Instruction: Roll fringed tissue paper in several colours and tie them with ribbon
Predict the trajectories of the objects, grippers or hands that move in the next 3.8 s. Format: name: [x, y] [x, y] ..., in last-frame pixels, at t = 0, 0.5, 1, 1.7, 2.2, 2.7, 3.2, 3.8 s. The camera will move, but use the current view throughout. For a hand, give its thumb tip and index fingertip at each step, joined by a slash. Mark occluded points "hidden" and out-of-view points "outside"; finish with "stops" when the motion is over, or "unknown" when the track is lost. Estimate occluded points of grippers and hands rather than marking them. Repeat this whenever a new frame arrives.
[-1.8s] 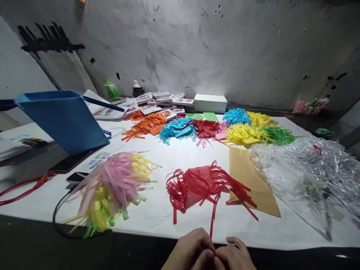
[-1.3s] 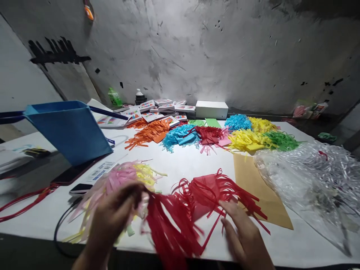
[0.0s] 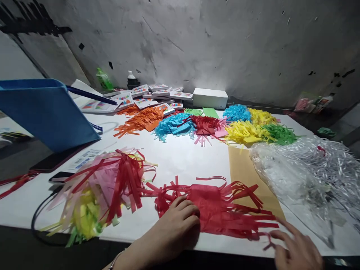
red fringed tissue sheet: [208, 208] [206, 223] [206, 222] [207, 215] [208, 229] [209, 232] [208, 239] [208, 244]
left hand: [192, 230]/[199, 228] [162, 204]/[169, 203] [189, 230]/[196, 236] [198, 212]/[200, 206] [196, 225]/[197, 234] [202, 231]/[205, 237] [194, 230]/[195, 239] [198, 238]/[198, 247]
right hand: [278, 241]/[267, 234] [218, 249]/[208, 242] [223, 243]/[214, 237] [205, 249]/[207, 228] [224, 238]/[219, 238] [223, 245]/[212, 233] [226, 236]/[224, 243] [225, 247]/[219, 251]

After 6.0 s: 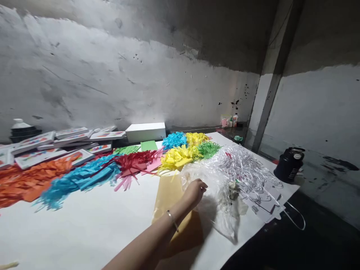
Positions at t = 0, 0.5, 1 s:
left hand: [208, 187]/[207, 187] [209, 195]/[208, 197] outside

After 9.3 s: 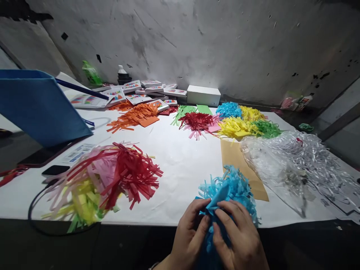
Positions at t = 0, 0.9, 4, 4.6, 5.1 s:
stack of blue fringed tissue: [225, 204] [221, 204] [168, 117] stops
blue fringed tissue sheet: hidden hidden [228, 200] [215, 212] [253, 179]
left hand: [206, 216]/[210, 202] [202, 218]/[213, 206] [224, 191]/[227, 195] unknown
right hand: [219, 221]/[213, 213] [216, 214]/[220, 226] [243, 198]/[235, 181] [245, 203]/[232, 188] [271, 200]/[261, 180]

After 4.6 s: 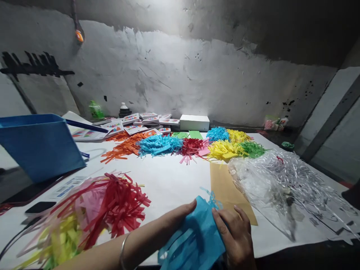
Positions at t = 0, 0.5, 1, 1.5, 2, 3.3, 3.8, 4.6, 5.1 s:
blue fringed tissue sheet: [197, 238] [231, 200] [195, 221] [196, 227] [197, 226] [196, 238] [195, 236] [196, 242] [193, 240]
right hand: [226, 227]/[212, 211] [251, 221]/[238, 201] [201, 246]/[193, 234] [206, 251]/[201, 249] [208, 249]/[202, 251] [204, 228]/[199, 221] [200, 235]/[195, 232] [207, 229]/[203, 227] [196, 236]/[192, 237]

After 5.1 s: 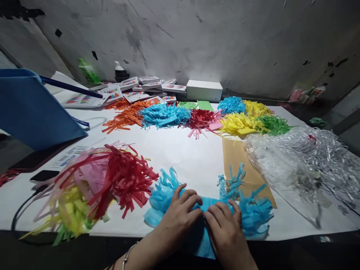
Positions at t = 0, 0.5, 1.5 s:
left hand: [199, 209]/[201, 217] [192, 209]/[193, 214] [197, 214]/[198, 220]
right hand: [210, 218]/[204, 216] [219, 209]/[216, 216] [222, 222]/[212, 220]

